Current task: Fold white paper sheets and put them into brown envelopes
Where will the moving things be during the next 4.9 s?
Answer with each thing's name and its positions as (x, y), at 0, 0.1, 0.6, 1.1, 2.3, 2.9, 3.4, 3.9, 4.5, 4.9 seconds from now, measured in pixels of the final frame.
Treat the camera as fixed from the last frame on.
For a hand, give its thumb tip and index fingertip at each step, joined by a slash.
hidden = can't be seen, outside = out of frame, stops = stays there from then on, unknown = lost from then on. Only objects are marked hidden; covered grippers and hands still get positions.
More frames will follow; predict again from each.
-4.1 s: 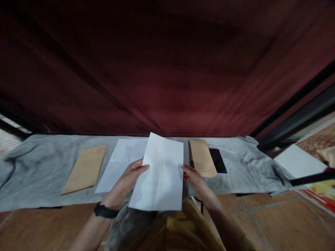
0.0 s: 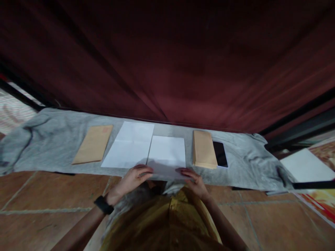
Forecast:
white paper sheet: (167, 158) (167, 159) (168, 154) (168, 151) (168, 148) stops
left hand: (149, 175)/(153, 173) (147, 176)/(153, 173) (152, 161)/(153, 163) (153, 152)/(152, 157) (154, 145)/(151, 148) (155, 143)/(151, 145) (156, 144)/(152, 145) (155, 144)/(151, 144) (170, 154)/(169, 146) (168, 154)/(169, 146)
right hand: (185, 179)/(180, 175) (184, 179)/(180, 175) (185, 166)/(182, 165) (184, 156)/(183, 159) (184, 154)/(184, 151) (184, 152)/(184, 150) (178, 154)/(179, 147) (168, 157)/(169, 148) (170, 157)/(169, 149) (171, 149)/(171, 143)

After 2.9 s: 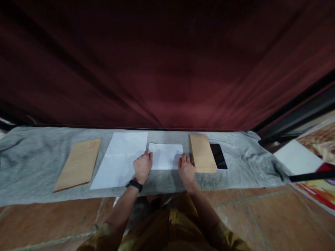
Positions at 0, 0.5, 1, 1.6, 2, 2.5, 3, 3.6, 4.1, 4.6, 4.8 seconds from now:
left hand: (151, 154)/(147, 156) (152, 154)/(148, 155) (151, 154)/(147, 154) (167, 163)/(166, 154) (165, 164)/(166, 155) (167, 159)/(165, 150) (163, 154)/(156, 147) (152, 161)/(151, 153) (151, 157)/(146, 152) unknown
right hand: (182, 160)/(182, 156) (176, 162)/(176, 155) (166, 167)/(166, 157) (168, 166)/(167, 157) (169, 157)/(167, 150) (172, 158)/(171, 150) (171, 158)/(171, 150) (170, 158)/(171, 149) (169, 159)/(171, 149) (163, 160)/(163, 152) (164, 163)/(164, 154)

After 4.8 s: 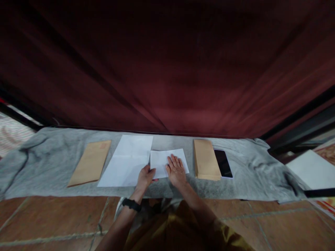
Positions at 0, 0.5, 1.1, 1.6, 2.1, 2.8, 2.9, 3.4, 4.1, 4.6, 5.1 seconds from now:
white paper sheet: (168, 162) (167, 163) (158, 159) (166, 167) (168, 170) (168, 170) (168, 169) (168, 170) (168, 166) (168, 164) (168, 162)
left hand: (154, 169)/(155, 171) (156, 170)/(155, 171) (166, 176)/(161, 175) (158, 180)/(155, 180) (158, 181)/(154, 179) (180, 173)/(184, 166) (182, 171)/(185, 164) (170, 170)/(171, 161) (158, 177)/(159, 177) (156, 169)/(156, 173) (157, 165)/(155, 168)
right hand: (167, 167)/(168, 158) (176, 165)/(177, 156) (171, 178)/(164, 169) (181, 182)/(172, 175) (184, 188)/(172, 181) (181, 188)/(172, 184) (181, 188)/(172, 183) (182, 189)/(172, 182) (181, 180)/(178, 176) (181, 170)/(179, 172) (181, 166)/(182, 169)

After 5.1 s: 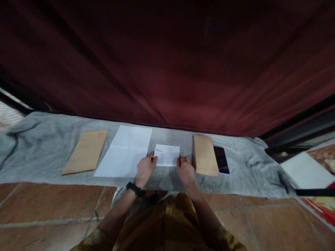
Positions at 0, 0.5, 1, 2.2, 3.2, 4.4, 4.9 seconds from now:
left hand: (156, 157)/(154, 161) (157, 154)/(154, 157) (155, 158)/(153, 152) (155, 157)/(153, 153) (162, 158)/(164, 152) (164, 160)/(162, 150) (169, 157)/(169, 148)
right hand: (179, 160)/(180, 163) (179, 158)/(180, 161) (179, 156)/(180, 159) (180, 159)/(181, 159) (177, 159)/(178, 152) (173, 160)/(175, 150) (173, 159)/(177, 150)

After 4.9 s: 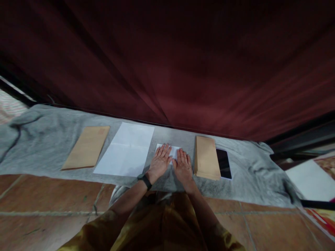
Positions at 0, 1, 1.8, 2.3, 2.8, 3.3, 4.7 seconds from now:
white paper sheet: (169, 155) (169, 154) (170, 145) (167, 164) (170, 157) stops
left hand: (170, 157)/(170, 148) (170, 159)/(169, 149) (170, 151)/(171, 148) (163, 159)/(163, 159) (164, 166)/(166, 157) (173, 178)/(174, 164) (168, 165)/(164, 153)
right hand: (174, 160)/(178, 151) (179, 150)/(179, 145) (172, 160)/(169, 157) (180, 158)/(178, 158) (183, 159)/(181, 159) (178, 160)/(178, 155) (174, 167)/(178, 155)

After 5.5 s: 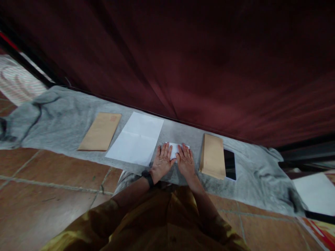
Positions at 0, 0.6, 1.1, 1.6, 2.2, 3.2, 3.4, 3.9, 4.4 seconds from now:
left hand: (174, 159)/(172, 147) (174, 159)/(172, 147) (175, 160)/(174, 149) (175, 160)/(174, 149) (172, 162)/(172, 150) (161, 165)/(168, 158) (164, 165)/(174, 158) (169, 163)/(177, 158) (173, 160)/(179, 155)
right hand: (178, 155)/(179, 147) (184, 159)/(189, 150) (186, 161)/(189, 153) (177, 168)/(177, 158) (179, 172)/(184, 160) (182, 169)/(183, 159) (182, 169)/(183, 159) (183, 169)/(182, 159) (187, 167)/(190, 156)

